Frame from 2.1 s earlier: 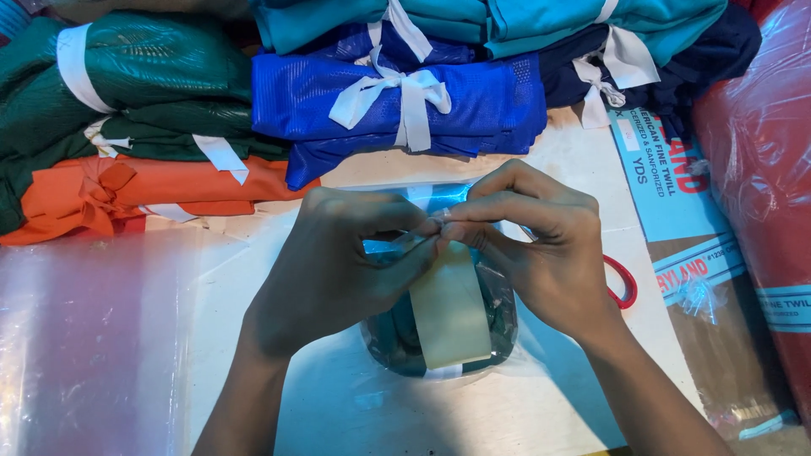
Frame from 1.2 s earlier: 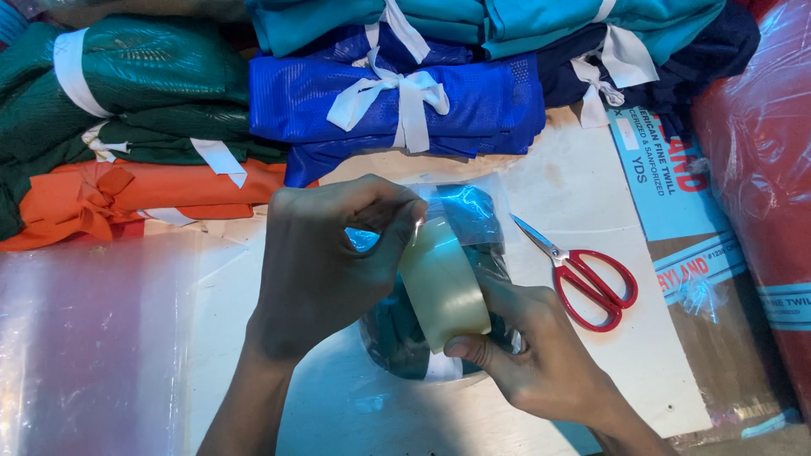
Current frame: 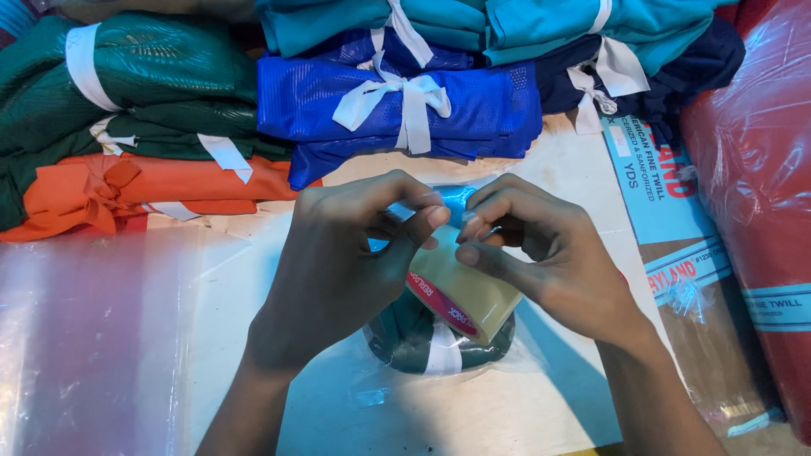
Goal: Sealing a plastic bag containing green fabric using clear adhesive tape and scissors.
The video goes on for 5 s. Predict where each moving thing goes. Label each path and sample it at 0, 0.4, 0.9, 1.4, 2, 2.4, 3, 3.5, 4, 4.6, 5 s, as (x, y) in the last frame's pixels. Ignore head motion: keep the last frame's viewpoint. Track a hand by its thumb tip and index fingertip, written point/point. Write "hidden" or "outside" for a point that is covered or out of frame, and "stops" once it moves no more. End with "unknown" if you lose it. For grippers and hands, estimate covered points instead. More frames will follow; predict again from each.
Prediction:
roll of clear tape: (464, 286) (470, 297) (447, 292) (451, 309) (447, 295) (444, 295) (444, 295) (444, 298) (444, 297) (445, 298) (454, 294)
red-handled scissors: (557, 267) (557, 267) (557, 267) (557, 267) (557, 267) (557, 267) (557, 267) (557, 267) (571, 274) (590, 251) (526, 284)
left hand: (445, 219)/(435, 219) (468, 221)/(444, 219) (464, 199)/(449, 202) (463, 203)/(463, 207) (463, 200)/(448, 204) (478, 255)/(460, 170) (476, 307)/(423, 158) (455, 315)/(474, 234) (462, 308)/(476, 234) (459, 322)/(472, 224) (464, 275)/(471, 216)
right hand: (457, 251)/(461, 239) (472, 256)/(495, 255) (464, 255)/(474, 252) (489, 227)/(484, 238) (470, 268)/(487, 193) (468, 238)/(460, 236) (448, 218)/(462, 219) (449, 213)/(454, 208) (580, 320)/(597, 282) (589, 288)/(588, 235) (492, 337)/(532, 254)

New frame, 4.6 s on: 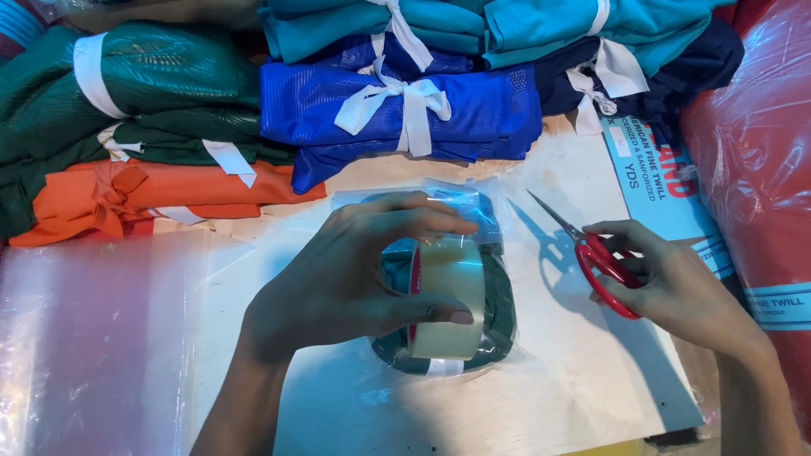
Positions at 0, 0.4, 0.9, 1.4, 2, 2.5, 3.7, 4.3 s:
red-handled scissors: (589, 251) (525, 284) (513, 303) (508, 308) (513, 329) (552, 293) (550, 265) (546, 265)
left hand: (459, 321)/(471, 226) (464, 275)/(470, 217) (446, 224)/(459, 222) (460, 251)/(468, 224) (451, 237)/(462, 218) (471, 300)/(482, 218) (471, 310)/(482, 217) (468, 312)/(478, 213)
right hand: (589, 288)/(588, 235) (493, 336)/(531, 254) (447, 356)/(514, 273) (449, 364)/(505, 280) (453, 381)/(506, 296) (521, 397)/(545, 266) (556, 297)/(513, 259) (553, 295)/(507, 254)

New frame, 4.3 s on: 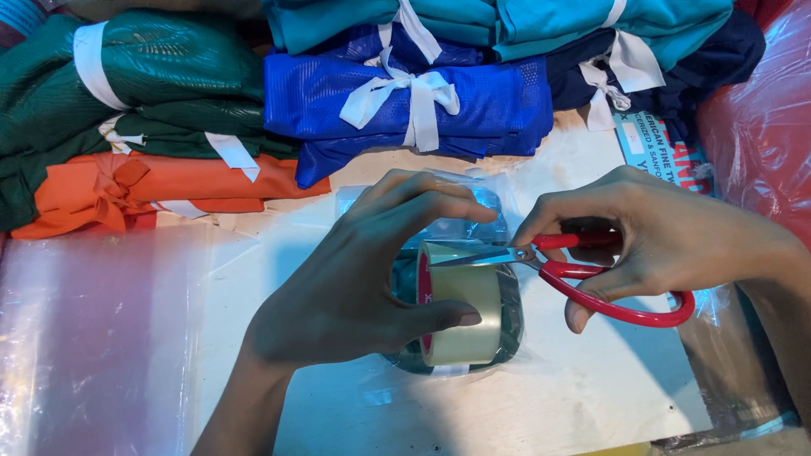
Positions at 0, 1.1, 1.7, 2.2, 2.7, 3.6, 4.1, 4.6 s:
roll of clear tape: (460, 303) (456, 303) (455, 300) (586, 206) (608, 188) (622, 189) stops
red-handled scissors: (560, 269) (578, 244) (546, 292) (560, 305) stops
strip of clear tape: (456, 209) (444, 158) (458, 169) (417, 148) (427, 144) (514, 263) (470, 260) (472, 250)
left hand: (478, 317)/(491, 213) (468, 319)/(479, 175) (463, 301)/(491, 198) (440, 242)/(449, 151) (453, 240)/(461, 156) (498, 269)/(535, 221) (472, 281)/(474, 161) (473, 268)/(472, 237)
right hand: (565, 298)/(518, 255) (582, 273)/(570, 222) (532, 284)/(540, 268) (566, 229)/(587, 234) (576, 214)/(596, 204) (536, 230)/(529, 220) (476, 247)/(463, 246) (486, 224)/(486, 172)

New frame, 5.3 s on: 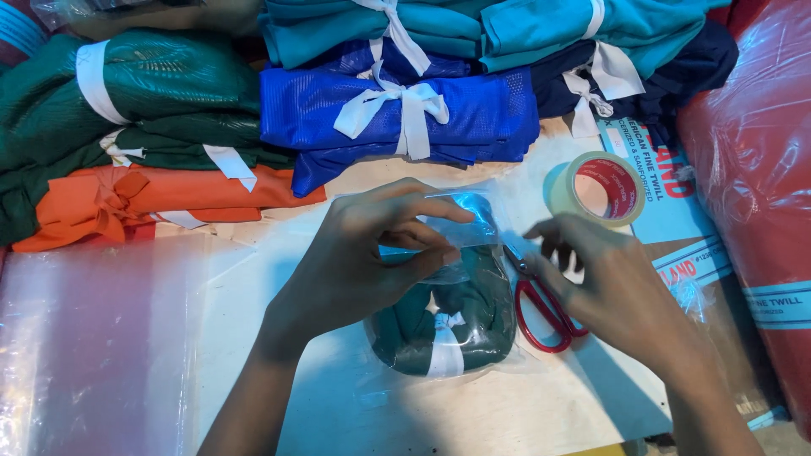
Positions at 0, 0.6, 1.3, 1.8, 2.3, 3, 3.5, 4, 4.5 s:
red-handled scissors: (539, 296) (560, 291) (545, 276) (512, 279) (512, 283) (513, 302) (575, 299) (531, 324) (531, 324)
strip of clear tape: (444, 241) (441, 228) (426, 228) (428, 242) (425, 245) (426, 237) (428, 201) (456, 213) (412, 182)
left hand: (451, 259)/(467, 215) (443, 254)/(456, 193) (435, 272)/(452, 193) (431, 292)/(458, 207) (426, 293)/(458, 212) (424, 300)/(462, 212) (420, 287)/(443, 187) (448, 302)/(479, 201) (432, 262)/(430, 159)
right hand: (532, 261)/(528, 242) (554, 313)/(565, 288) (533, 328)/(508, 261) (519, 338)/(479, 262) (523, 338)/(488, 266) (515, 329)/(498, 287) (578, 314)/(587, 285) (489, 312)/(492, 267) (547, 235)/(550, 239)

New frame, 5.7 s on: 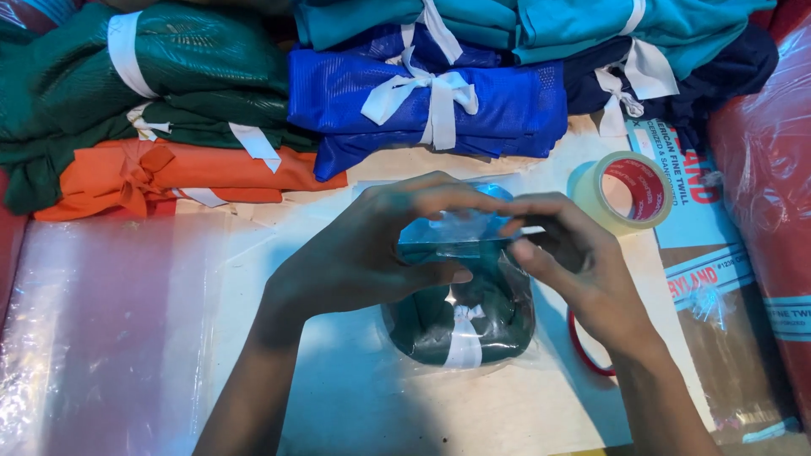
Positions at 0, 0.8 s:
left hand: (470, 276)/(501, 205) (426, 222)/(400, 107)
right hand: (515, 247)/(503, 212) (502, 202)/(501, 194)

